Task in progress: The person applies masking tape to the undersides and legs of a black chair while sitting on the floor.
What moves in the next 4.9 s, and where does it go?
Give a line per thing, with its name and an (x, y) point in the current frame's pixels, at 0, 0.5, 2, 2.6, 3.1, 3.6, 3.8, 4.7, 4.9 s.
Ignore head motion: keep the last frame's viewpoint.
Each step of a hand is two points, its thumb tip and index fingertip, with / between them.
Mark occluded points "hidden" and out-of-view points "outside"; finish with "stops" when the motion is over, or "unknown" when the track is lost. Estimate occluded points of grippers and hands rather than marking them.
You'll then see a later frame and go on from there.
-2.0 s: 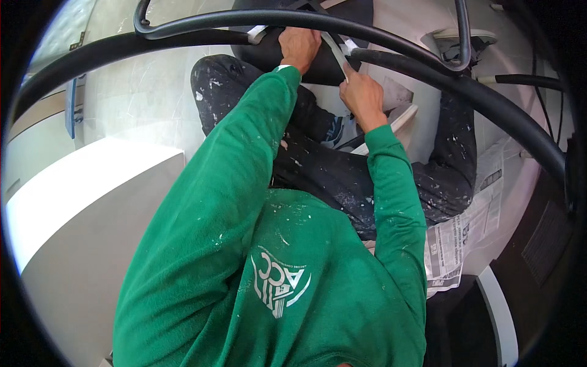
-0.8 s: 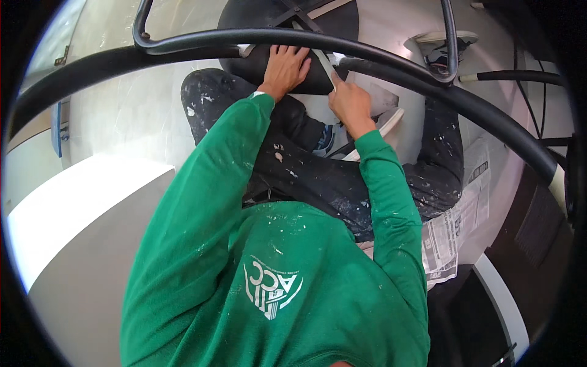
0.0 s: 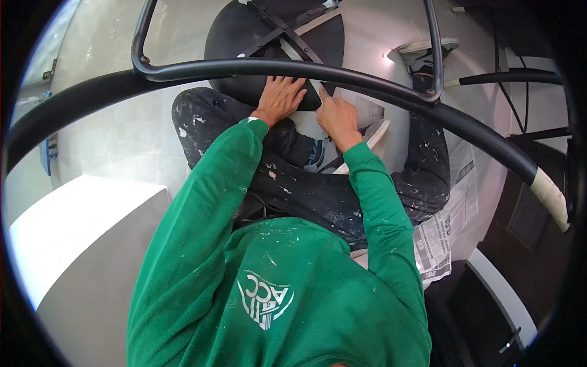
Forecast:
left hand: (305, 92)/(305, 77) (306, 92)/(309, 79) (316, 102)/(316, 82) (312, 119)/(328, 94) (312, 121)/(333, 98) (312, 121)/(333, 101) (313, 118)/(330, 100) (308, 135)/(315, 119) (268, 119)/(268, 116)
right hand: (322, 107)/(323, 89) (324, 106)/(324, 89) (328, 109)/(333, 95) (326, 108)/(332, 95) (330, 96)/(337, 97) (336, 101)/(338, 92) (334, 105)/(336, 98) (361, 97)/(365, 81) (329, 102)/(333, 103)

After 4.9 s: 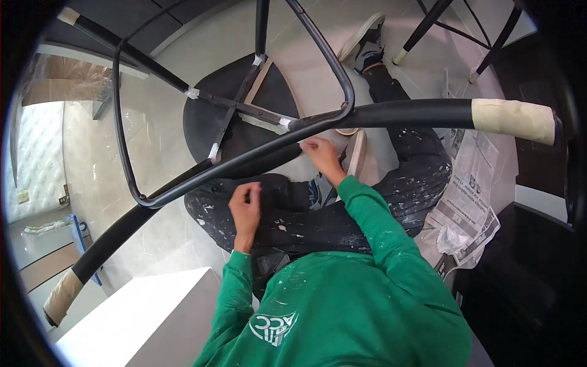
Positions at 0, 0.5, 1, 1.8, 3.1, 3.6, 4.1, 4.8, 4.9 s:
black chair with round seat: (235, 106) (233, 105) (242, 94) (251, 85) stops
roll of beige masking tape: (346, 128) (346, 128) (346, 128) (346, 128) (295, 147) (298, 156) (295, 159) (279, 199) (278, 198)
left hand: (257, 187)/(256, 183) (207, 166)/(199, 159) (234, 151)/(230, 148) (256, 137)/(247, 134) (307, 160)/(300, 158) (309, 171)/(303, 170) (306, 169)/(299, 169) (267, 176)/(271, 184) (268, 176)/(270, 185)
right hand: (303, 144)/(307, 142) (302, 136)/(301, 140) (315, 105)/(314, 107) (269, 110)/(264, 98) (306, 146)/(304, 139) (308, 137)/(302, 131) (297, 137)/(297, 137) (265, 90)/(268, 89) (263, 90)/(266, 89)

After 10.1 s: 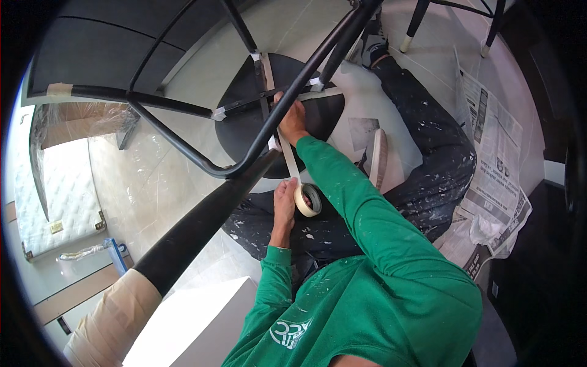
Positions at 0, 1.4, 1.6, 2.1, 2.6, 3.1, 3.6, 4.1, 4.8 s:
left hand: (292, 177)/(296, 185) (291, 169)/(294, 181) (291, 164)/(295, 177) (293, 167)/(296, 180) (294, 172)/(297, 183) stops
right hand: (276, 106)/(277, 102) (280, 124)/(287, 119) (281, 124)/(287, 116) (280, 127)/(287, 121) (280, 129)/(288, 121) (281, 127)/(284, 118) (281, 126)/(278, 118) (279, 121)/(282, 116) (288, 147)/(284, 140)

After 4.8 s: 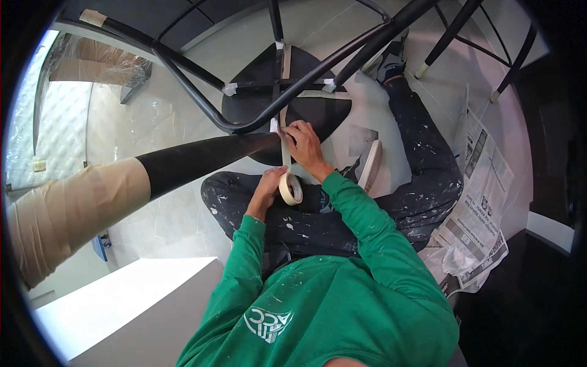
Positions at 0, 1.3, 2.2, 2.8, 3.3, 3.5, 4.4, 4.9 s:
right hand: (287, 137)/(285, 129) (286, 140)/(284, 133) (286, 140)/(281, 131) (296, 155)/(281, 137) (288, 143)/(284, 118) (289, 141)/(282, 121) (292, 112)/(288, 101) (295, 137)/(285, 119)

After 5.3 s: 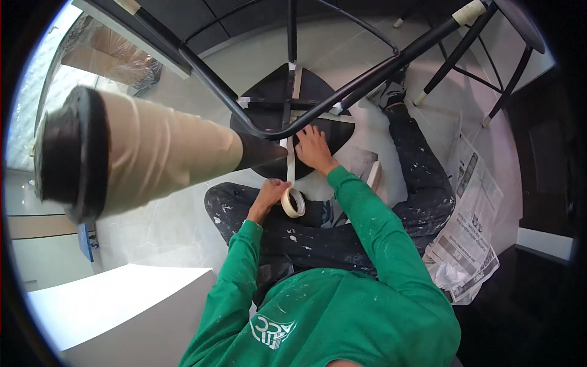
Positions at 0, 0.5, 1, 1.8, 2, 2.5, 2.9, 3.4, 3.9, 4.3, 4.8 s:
roll of beige masking tape: (293, 203) (294, 201) (295, 202) (285, 198) (286, 198) (286, 198) (289, 198) (296, 198) (306, 199) (309, 198) (309, 208)
left hand: (289, 181)/(285, 191) (292, 181)/(288, 187) (292, 180)/(284, 182) (270, 178)/(298, 168) (270, 177)/(298, 169) (276, 180)/(296, 170) (258, 164)/(260, 165) (263, 156)/(280, 165) (293, 170)/(301, 175) (302, 177)/(303, 176) (299, 175)/(299, 175)
right hand: (300, 146)/(295, 128) (301, 125)/(303, 116) (290, 166)/(293, 171) (289, 175)/(289, 176) (289, 178)/(290, 178) (289, 179)/(289, 180) (294, 180)/(293, 183) (302, 180)/(296, 181) (308, 180)/(305, 182) (298, 203)/(307, 201) (303, 191)/(306, 193)

